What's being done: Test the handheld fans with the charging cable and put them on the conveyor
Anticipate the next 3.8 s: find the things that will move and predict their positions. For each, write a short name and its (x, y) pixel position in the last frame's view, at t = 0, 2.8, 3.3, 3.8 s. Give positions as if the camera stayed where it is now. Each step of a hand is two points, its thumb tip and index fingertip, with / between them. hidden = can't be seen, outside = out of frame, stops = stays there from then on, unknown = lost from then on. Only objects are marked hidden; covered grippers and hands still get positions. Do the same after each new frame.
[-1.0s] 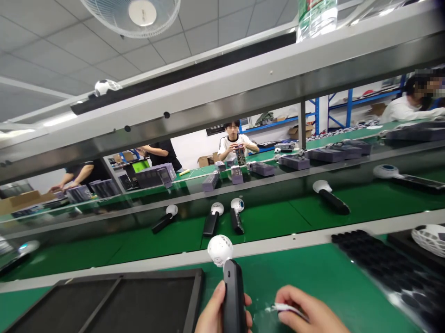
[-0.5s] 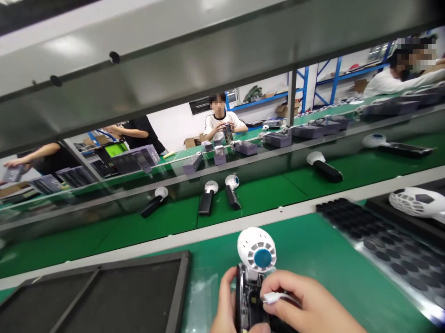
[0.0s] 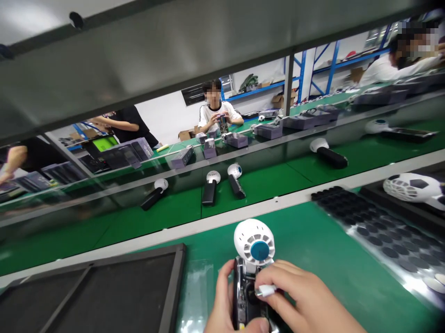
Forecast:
handheld fan with white head and black handle: (252, 273) (228, 178) (246, 169) (246, 169)
handheld fan with white head and black handle: (211, 189) (211, 189) (272, 163) (235, 247)
left hand: (266, 321)/(234, 262) (222, 177)/(219, 175) (270, 167)/(265, 167) (221, 228)/(244, 245)

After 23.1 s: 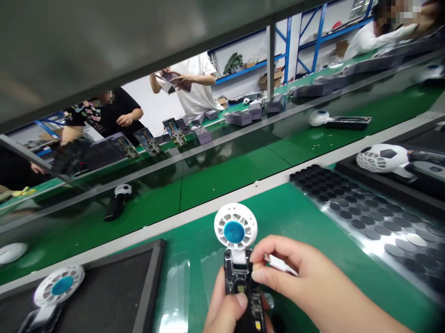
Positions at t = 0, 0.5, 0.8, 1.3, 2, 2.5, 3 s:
white charging cable: (279, 265) (274, 278) (274, 277) (272, 279) (267, 285) (267, 249) (270, 267)
left hand: (245, 290)/(229, 257) (231, 273)/(246, 258) (232, 275)/(248, 261) (232, 272)/(247, 259) (234, 271)/(250, 263) (240, 276)/(256, 271) (234, 284)/(242, 255)
right hand: (257, 275)/(255, 269) (257, 287)/(250, 286) (254, 282)/(249, 284) (257, 284)/(250, 289) (255, 280)/(251, 285) (260, 242)/(258, 249) (260, 291)/(244, 244)

